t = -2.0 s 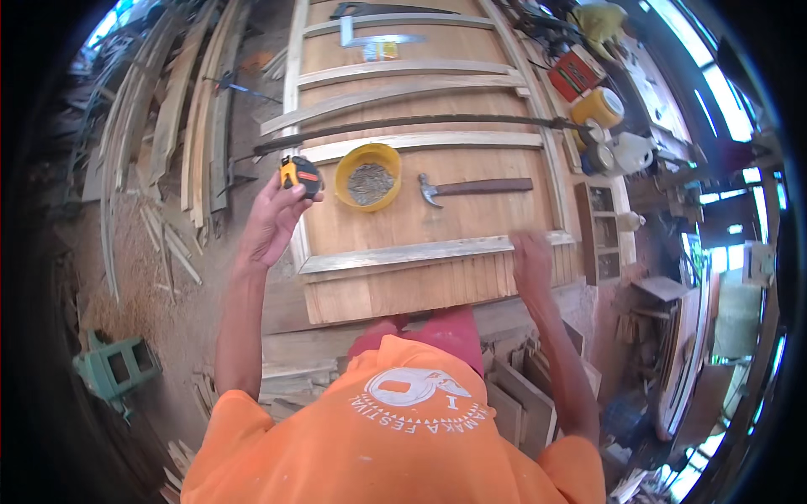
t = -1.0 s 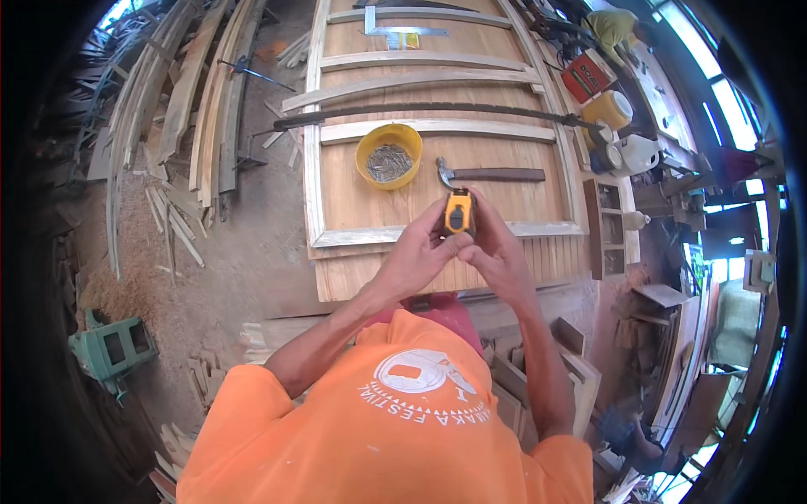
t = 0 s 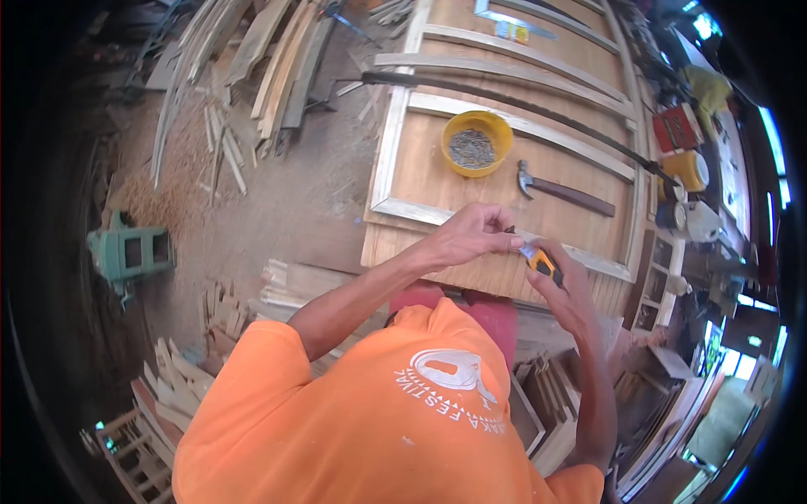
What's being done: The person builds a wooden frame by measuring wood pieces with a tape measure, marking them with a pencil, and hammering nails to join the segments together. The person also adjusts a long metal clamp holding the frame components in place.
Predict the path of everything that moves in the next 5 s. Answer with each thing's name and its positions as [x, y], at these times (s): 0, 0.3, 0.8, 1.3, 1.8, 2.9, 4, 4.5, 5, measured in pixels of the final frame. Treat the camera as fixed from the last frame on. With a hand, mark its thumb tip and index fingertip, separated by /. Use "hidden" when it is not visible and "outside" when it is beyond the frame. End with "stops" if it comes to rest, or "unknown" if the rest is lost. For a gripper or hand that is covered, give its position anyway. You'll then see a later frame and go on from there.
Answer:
yellow and black tape measure: [543, 265] [582, 270] [606, 218] [619, 235] [652, 242] [648, 243] [451, 196] [531, 209] [567, 171]
left hand: [517, 241]/[509, 235] [399, 184]/[397, 190] [363, 162]/[362, 168] [347, 165]/[344, 174] [336, 159]/[332, 167] [330, 159]/[330, 164] [368, 164]/[369, 162] [471, 184]/[467, 174] [459, 236]/[453, 235]
right hand: [531, 271]/[536, 246] [574, 269]/[570, 268] [596, 211]/[600, 220] [618, 234]/[619, 240] [647, 238]/[649, 236] [647, 238]/[650, 239] [443, 177]/[463, 168] [535, 187]/[534, 188] [552, 166]/[565, 158]

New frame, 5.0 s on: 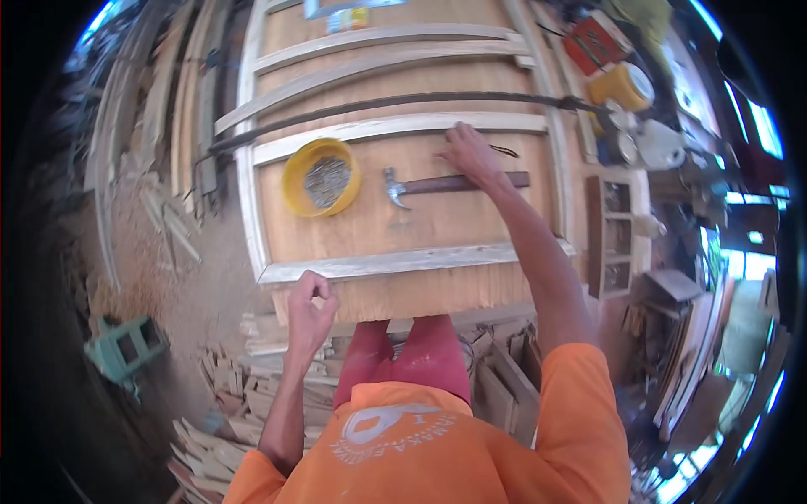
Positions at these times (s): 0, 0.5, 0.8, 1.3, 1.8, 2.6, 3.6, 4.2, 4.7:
claw hammer with wooden handle: [451, 184] [451, 184] [451, 184] [451, 184] [451, 182] [552, 338] [544, 315] [550, 316] [550, 312]
left hand: [332, 288]/[323, 291] [251, 250]/[243, 236] [219, 180]/[209, 164] [247, 149]/[254, 127] [336, 185]/[346, 168] [530, 200]/[563, 186] [538, 218]/[560, 190] [498, 259]/[527, 232] [496, 258]/[524, 231]
right hand: [437, 152]/[451, 135] [463, 154]/[468, 143] [424, 258]/[420, 257] [402, 322]/[410, 306] [464, 193]/[466, 168] [570, 327]/[554, 321] [543, 314]/[556, 302] [566, 310]/[552, 300] [568, 304]/[553, 296]

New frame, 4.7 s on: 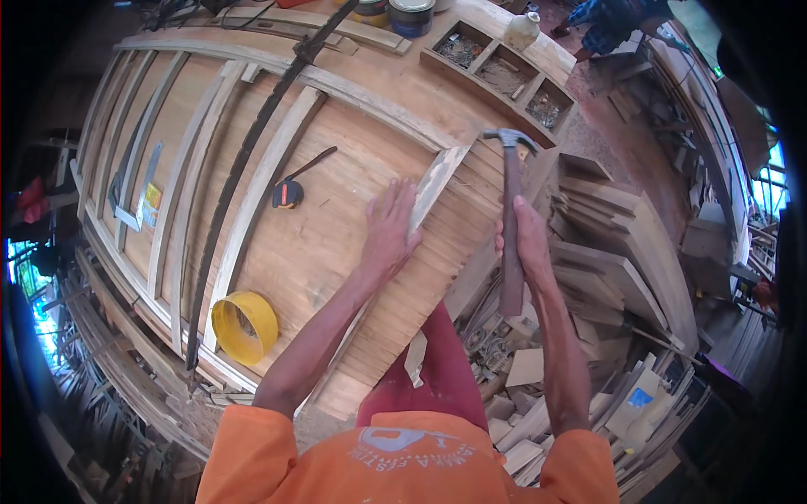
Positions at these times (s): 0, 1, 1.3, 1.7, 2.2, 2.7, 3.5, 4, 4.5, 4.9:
claw hammer with wooden handle: [513, 220] [498, 229] [491, 246] [477, 240] [479, 240] [470, 240] [519, 277] [441, 328] [313, 423] [318, 401]
right hand: [519, 196]/[501, 201] [507, 209]/[488, 209] [501, 224]/[483, 223] [485, 217]/[468, 220] [490, 214]/[471, 220] [479, 214]/[462, 222] [517, 260]/[526, 259] [443, 316]/[448, 290] [309, 405]/[318, 404] [351, 399]/[328, 378]

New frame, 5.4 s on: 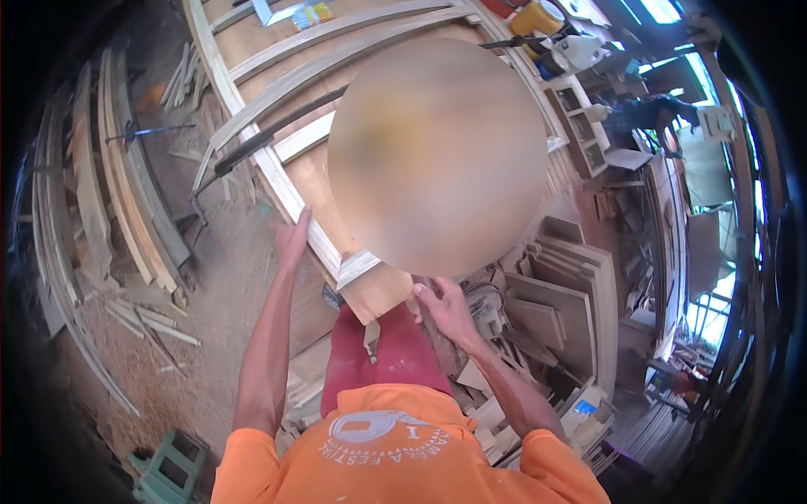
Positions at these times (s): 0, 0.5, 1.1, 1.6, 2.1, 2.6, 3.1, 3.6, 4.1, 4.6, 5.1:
yellow and black tape measure: [466, 94] [466, 94] [464, 88] [525, 155] [424, 266] [322, 398] [283, 291] [247, 203] [232, 288] [339, 206] [449, 111]
claw hammer with wooden handle: [422, 287] [467, 146] [464, 138] stops
yellow plastic tub of nails: [372, 146] [372, 146] [372, 146] [372, 146] [372, 146] [428, 128] [322, 27] [297, 29] stops
left hand: [314, 208]/[297, 211] [262, 208]/[243, 184] [237, 210]/[211, 192] [511, 141]/[509, 118] [456, 180]/[489, 163] [409, 83]/[412, 81] [300, 6]/[290, 14] [283, 98]/[306, 93] [328, 142]/[328, 145] [390, 33]/[408, 23] [161, 102]/[169, 87]
right hand: [417, 286]/[414, 265] [454, 133]/[479, 116] [456, 93]/[465, 78] [545, 145]/[514, 130] [427, 256]/[476, 258] [331, 428]/[369, 368] [299, 309]/[332, 271] [255, 212]/[297, 187] [259, 296]/[277, 290] [382, 193]/[373, 196] [481, 100]/[474, 106]

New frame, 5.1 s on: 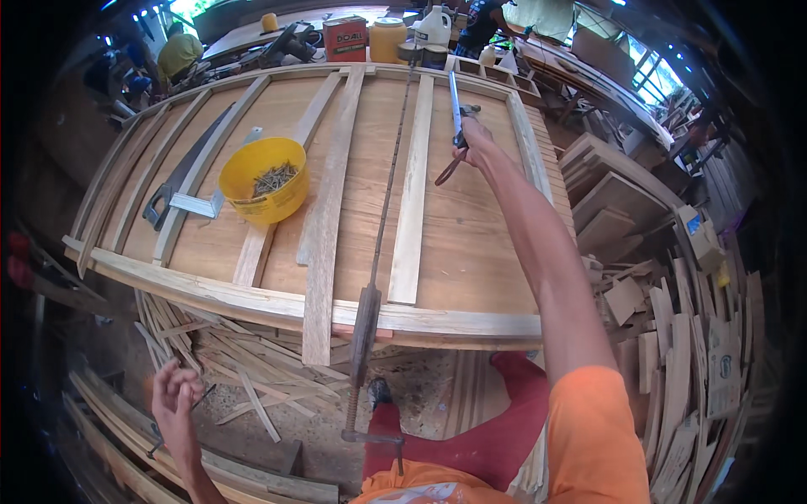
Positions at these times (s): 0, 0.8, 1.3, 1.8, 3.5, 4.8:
yellow and black tape measure: [462, 139] [476, 365] [461, 422] stops
long metal bar clamp: [386, 202] [386, 202] [386, 202] [386, 202] [380, 249] [378, 252]
left hand: [185, 377]/[176, 354] [239, 334]/[228, 293] [294, 327]/[288, 280] [285, 318]/[281, 274] [334, 426]/[377, 430] [361, 432]/[389, 433]
right hand: [462, 114]/[461, 124] [491, 325]/[473, 343] [455, 407]/[455, 409] [453, 408]/[456, 410] [448, 402]/[454, 405] [452, 400]/[456, 403]

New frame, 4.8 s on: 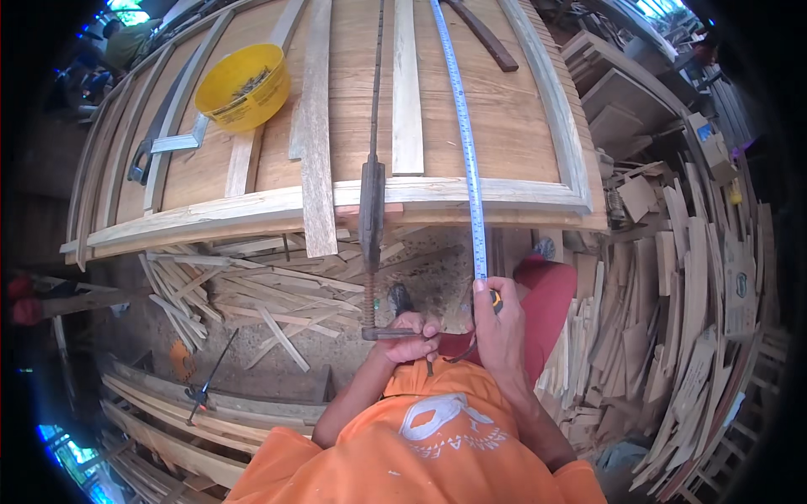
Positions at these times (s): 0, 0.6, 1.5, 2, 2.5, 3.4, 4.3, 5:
yellow and black tape measure: [489, 300] [488, 301] [492, 291] [495, 285] [494, 71] [478, 87] stops
long metal bar clamp: [375, 120] [374, 119] [374, 118] [375, 105] [375, 104] [374, 120] stops
left hand: [383, 332]/[413, 328] [371, 332]/[414, 318] [376, 334]/[419, 318] [379, 331]/[417, 320] [369, 336]/[415, 317] [306, 305]/[348, 279] [356, 248]/[390, 253] [345, 246]/[389, 242]

